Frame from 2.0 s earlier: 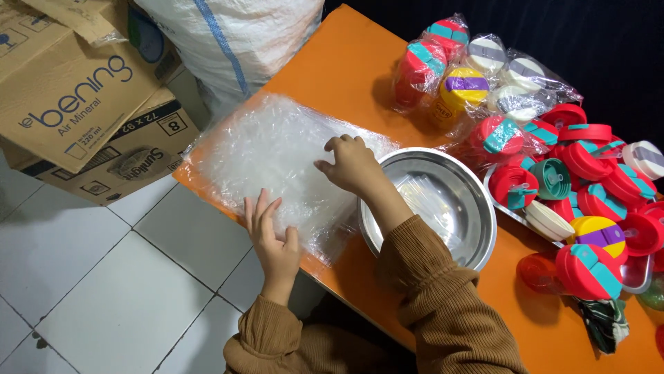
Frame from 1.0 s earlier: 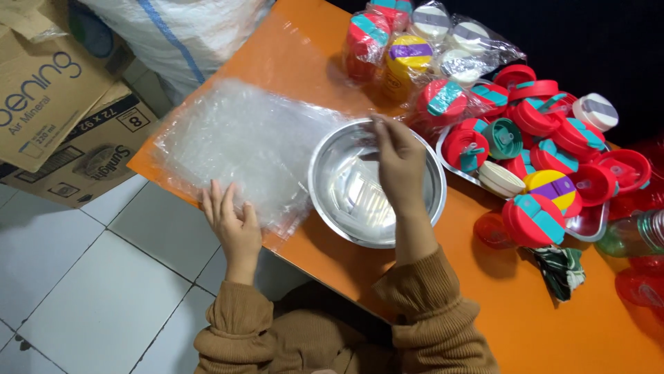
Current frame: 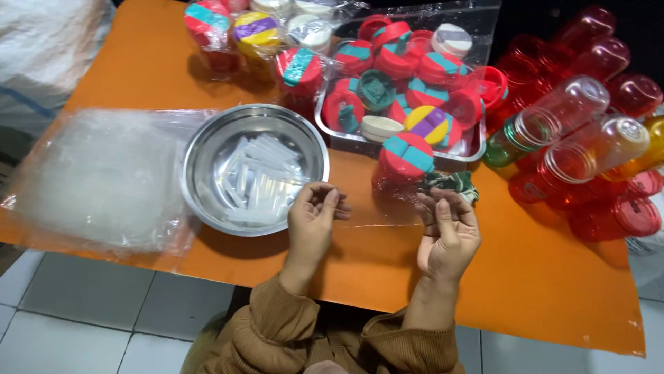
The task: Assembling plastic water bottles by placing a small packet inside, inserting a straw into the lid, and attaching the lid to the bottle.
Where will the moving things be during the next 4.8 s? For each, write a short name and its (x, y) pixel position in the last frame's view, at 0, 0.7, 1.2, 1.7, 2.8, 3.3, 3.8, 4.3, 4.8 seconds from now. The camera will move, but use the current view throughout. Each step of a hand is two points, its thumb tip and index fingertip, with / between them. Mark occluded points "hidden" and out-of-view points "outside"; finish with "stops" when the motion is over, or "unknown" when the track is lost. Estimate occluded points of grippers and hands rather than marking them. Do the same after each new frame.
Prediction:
clear plastic bag: (399, 125) (372, 146) (376, 150) (393, 165) (399, 167) (406, 184) (392, 192) (390, 179) (412, 183)
left hand: (334, 191)/(333, 188) (320, 192)/(322, 190) (319, 191)/(320, 188) (327, 188)/(328, 186) (380, 177)/(408, 166) (381, 196)/(407, 187) (366, 193)/(389, 191) (320, 168)/(345, 153) (370, 197)/(392, 168)
right hand: (444, 203)/(450, 196) (428, 219)/(436, 205) (428, 222)/(445, 208) (458, 217)/(456, 199) (422, 254)/(385, 199) (408, 188)/(416, 161) (407, 172)/(395, 174) (438, 195)/(427, 195) (450, 211)/(418, 197)

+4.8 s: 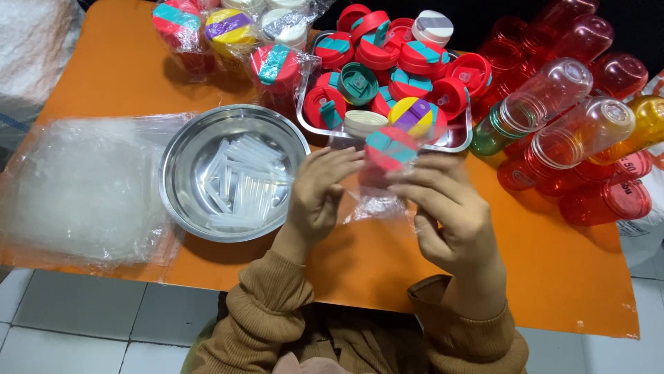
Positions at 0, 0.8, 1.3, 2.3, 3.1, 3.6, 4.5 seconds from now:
clear plastic bag: (379, 177) (406, 195) (400, 197) (352, 145) (384, 178) (409, 184) (376, 193)
red bottle with red and teal lid: (387, 161) (387, 161) (387, 161) (387, 163) (468, 200) (415, 198) (384, 188)
left hand: (341, 193)/(365, 161) (332, 183)/(351, 160) (343, 181)/(356, 160) (307, 159)/(313, 153) (344, 173)/(351, 164) (381, 200)/(386, 190) (387, 216)/(363, 169)
right hand: (423, 203)/(389, 190) (392, 240)/(373, 194) (383, 215)/(362, 187) (384, 187)/(386, 141) (504, 230)/(520, 186) (418, 214)/(445, 179) (366, 181)/(406, 161)

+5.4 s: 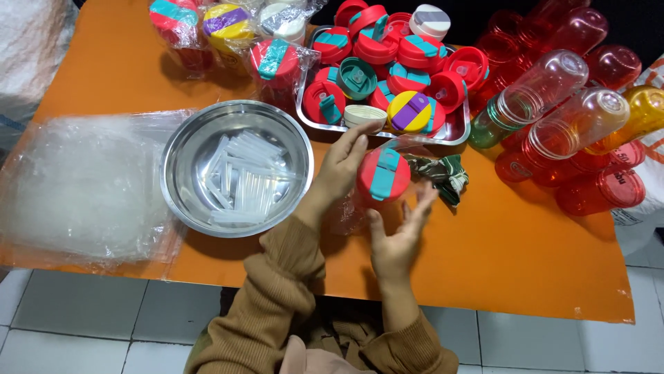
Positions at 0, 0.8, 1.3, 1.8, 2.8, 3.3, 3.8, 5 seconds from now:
clear plastic bag: (379, 185) (379, 187) (389, 162) (382, 169) (384, 170) (383, 172) stops
left hand: (364, 136)/(379, 121) (373, 138)/(376, 139) (359, 114)/(359, 125) (358, 126)/(352, 129) (370, 154)/(364, 142) (366, 154)/(364, 145) (337, 150)/(362, 132) (363, 137)/(368, 162)
right hand: (369, 210)/(437, 191) (408, 175)/(407, 159) (459, 148)/(440, 135) (447, 149)/(433, 139) (403, 186)/(411, 185) (419, 180)/(419, 180) (435, 170)/(438, 150) (431, 154)/(422, 162)

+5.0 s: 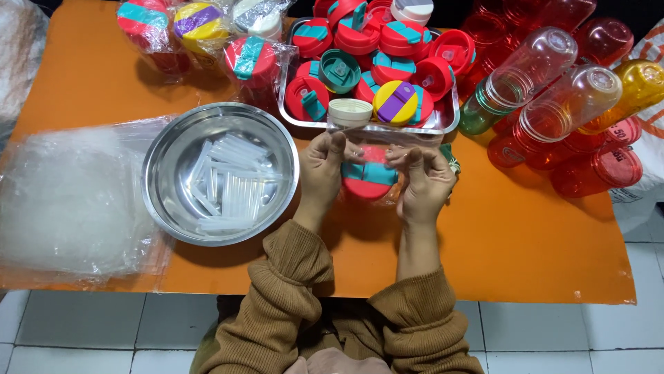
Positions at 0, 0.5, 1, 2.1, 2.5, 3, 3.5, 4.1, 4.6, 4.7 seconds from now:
clear plastic bag: (369, 171) (368, 175) (368, 177) (369, 180) (369, 182) (373, 170) (379, 159) (368, 157) (373, 166) (372, 166)
red bottle with red and teal lid: (369, 177) (369, 177) (369, 177) (368, 180) (368, 182) (373, 170) (379, 158) (368, 156) (371, 165) (369, 165)
left hand: (343, 133)/(352, 158) (348, 137)/(342, 151) (345, 134)/(336, 151) (334, 150)/(328, 163) (341, 152)/(332, 164) (341, 128)/(323, 130) (366, 141)/(363, 139) (335, 135)/(356, 141) (365, 139)/(356, 135) (359, 139)/(356, 138)
right hand: (416, 146)/(409, 154) (447, 152)/(413, 155) (416, 144)/(410, 161) (402, 160)/(403, 177) (402, 155)/(421, 165) (361, 181)/(408, 142) (386, 151)/(400, 131) (390, 145)/(391, 124) (399, 145)/(391, 131) (397, 144)/(389, 132)

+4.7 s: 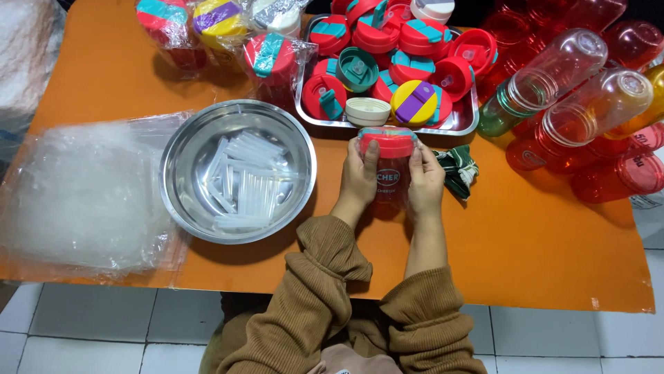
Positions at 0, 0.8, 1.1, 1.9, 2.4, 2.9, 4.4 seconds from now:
clear plastic bag: (387, 166) (359, 174) (263, 100) (204, 67) (202, 67) (205, 67) (234, 64)
red bottle with red and teal lid: (387, 166) (361, 174) (265, 100) (205, 67) (203, 67) (206, 67) (234, 64)
green and white cloth: (456, 169) (456, 169) (456, 169) (456, 169) (456, 169) (456, 169) (459, 144)
left hand: (376, 140)/(371, 138) (388, 205)/(336, 146) (286, 157)/(228, 64) (195, 93)/(184, 49) (205, 99)/(180, 48) (205, 96)/(183, 53) (486, 170)/(502, 158)
right hand: (414, 145)/(406, 133) (411, 156)/(399, 126) (309, 125)/(312, 64) (238, 94)/(233, 52) (242, 96)/(236, 58) (244, 97)/(232, 53) (475, 181)/(485, 166)

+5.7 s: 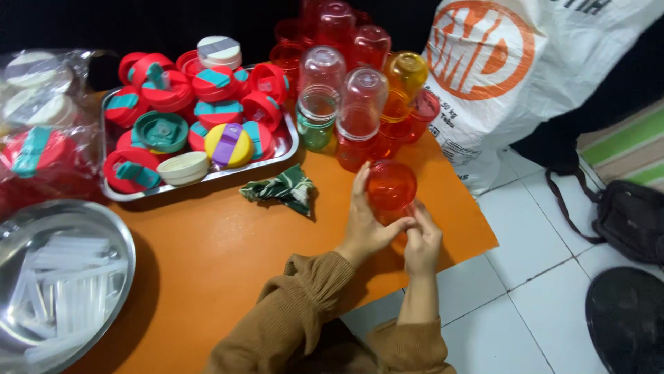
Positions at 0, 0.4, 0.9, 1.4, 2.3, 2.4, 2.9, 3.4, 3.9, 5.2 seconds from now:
green and white cloth: (282, 189) (282, 189) (249, 201) (186, 201) (174, 238) (171, 235) (154, 206) (164, 212) (169, 232) (157, 221)
red bottle without lid: (390, 189) (256, 192) (234, 208) (232, 217) (218, 204) (212, 201) (214, 210) (221, 207) (219, 206) (214, 206)
left hand: (414, 222)/(366, 168) (249, 213)/(215, 182) (173, 216)/(197, 192) (165, 214)/(209, 192) (149, 215)/(192, 199) (151, 212)/(194, 211) (132, 208)/(181, 183) (157, 202)/(197, 185) (150, 208)/(185, 213) (141, 213)/(195, 191)
right hand: (409, 227)/(408, 199) (304, 215)/(297, 190) (266, 202)/(250, 194) (219, 215)/(188, 192) (175, 308)/(161, 275) (175, 295)/(154, 266) (193, 258)/(171, 216) (199, 259)/(175, 223) (179, 280)/(157, 257) (184, 278)/(164, 241)

